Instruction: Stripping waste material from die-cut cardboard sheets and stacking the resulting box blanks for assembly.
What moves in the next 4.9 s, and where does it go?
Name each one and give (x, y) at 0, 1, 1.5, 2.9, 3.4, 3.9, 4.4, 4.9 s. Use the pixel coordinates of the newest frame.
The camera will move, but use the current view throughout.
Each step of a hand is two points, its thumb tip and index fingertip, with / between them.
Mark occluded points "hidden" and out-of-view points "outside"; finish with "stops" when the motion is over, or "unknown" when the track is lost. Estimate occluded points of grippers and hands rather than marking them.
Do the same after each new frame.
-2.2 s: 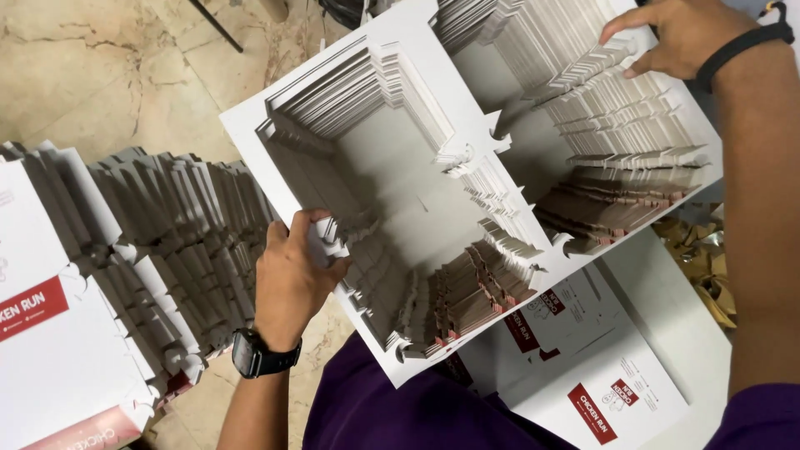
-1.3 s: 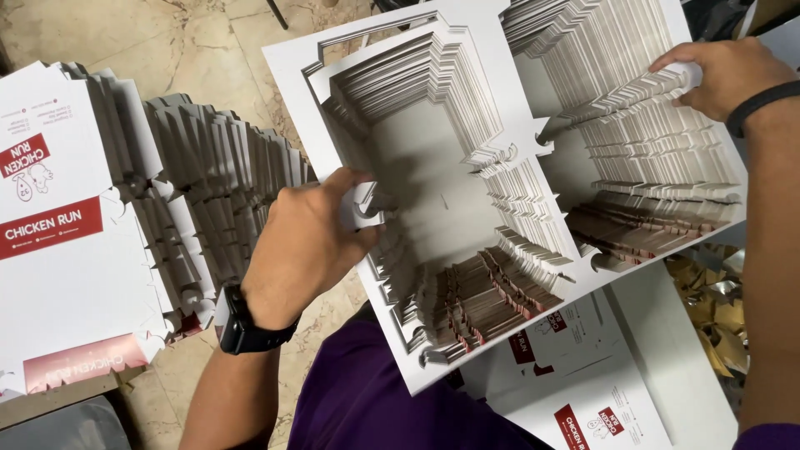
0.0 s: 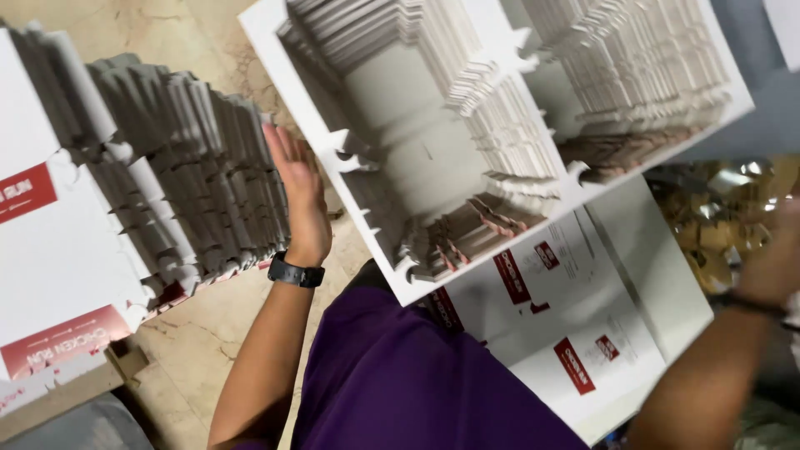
bunch of Chicken Run box blanks: (512, 279) (512, 279) (524, 286) hidden outside outside outside outside
left hand: (315, 164)/(269, 123) (401, 278)/(387, 269) (480, 320)/(462, 319) unknown
right hand: (764, 229)/(766, 228) (553, 435)/(556, 429) outside (509, 420)/(513, 408) (427, 422)/(431, 410) (425, 414)/(428, 401) outside outside

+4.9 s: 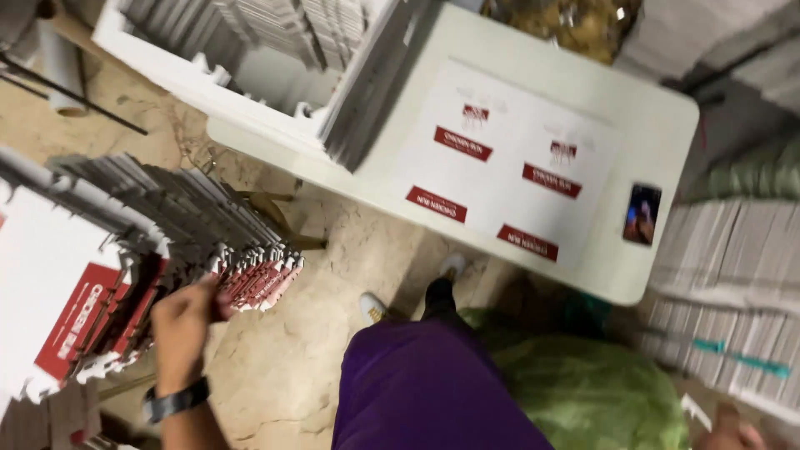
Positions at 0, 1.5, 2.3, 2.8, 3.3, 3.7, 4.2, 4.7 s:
bunch of printed die-cut sheets: (506, 162) (499, 168) (510, 166) (508, 166) (503, 170) (510, 167) (542, 157) (533, 156)
left hand: (213, 275)/(229, 296) (393, 192)/(373, 185) (405, 177)/(394, 177) (406, 184)/(388, 180) (398, 183)/(377, 180) (413, 174)/(384, 172) (442, 169)/(427, 161) (471, 134)/(454, 125)
right hand: (726, 397)/(747, 427) (562, 340)/(564, 368) (495, 357)/(484, 381) (528, 310)/(521, 333) (561, 333)/(555, 346) (544, 342)/(539, 357) (576, 284)/(574, 293) (594, 231)/(588, 238)

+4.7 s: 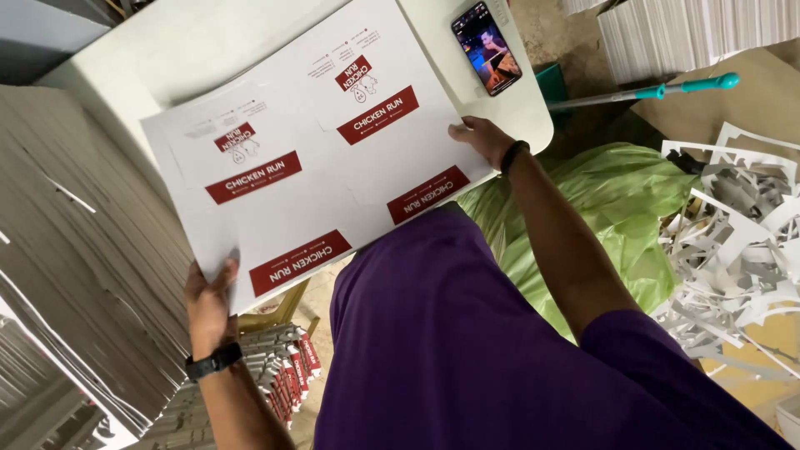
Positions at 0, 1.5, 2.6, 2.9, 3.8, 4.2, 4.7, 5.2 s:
bunch of printed die-cut sheets: (319, 150) (284, 188) (303, 166) (310, 168) (310, 161) (313, 161) (304, 167) (311, 167)
left hand: (235, 251)/(219, 243) (249, 248)/(224, 250) (377, 234)/(381, 239) (374, 231)/(376, 235) (392, 223)/(390, 230) (389, 225)/(390, 230) (394, 238)/(390, 233) (390, 228)/(397, 239)
right hand: (448, 127)/(454, 123) (420, 157)/(436, 125) (395, 162)/(412, 159) (394, 170)/(413, 159) (402, 223)/(343, 175) (401, 210)/(344, 174) (399, 200)/(339, 169) (395, 207)/(346, 169)

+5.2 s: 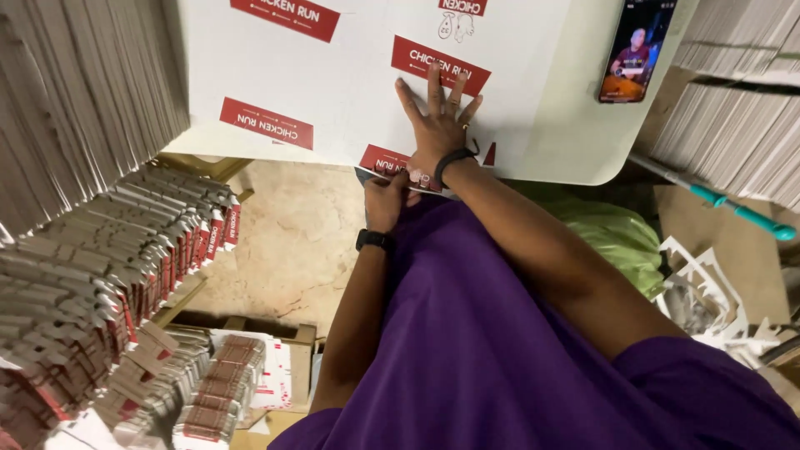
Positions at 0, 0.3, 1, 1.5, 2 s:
left hand: (405, 176)/(406, 193) (416, 176)/(401, 183) (429, 181)/(490, 117) (425, 174)/(483, 114) (440, 182)/(484, 116)
right hand: (421, 156)/(399, 82) (487, 164)/(490, 168) (463, 182)/(425, 191) (456, 188)/(423, 196) (462, 189)/(431, 210)

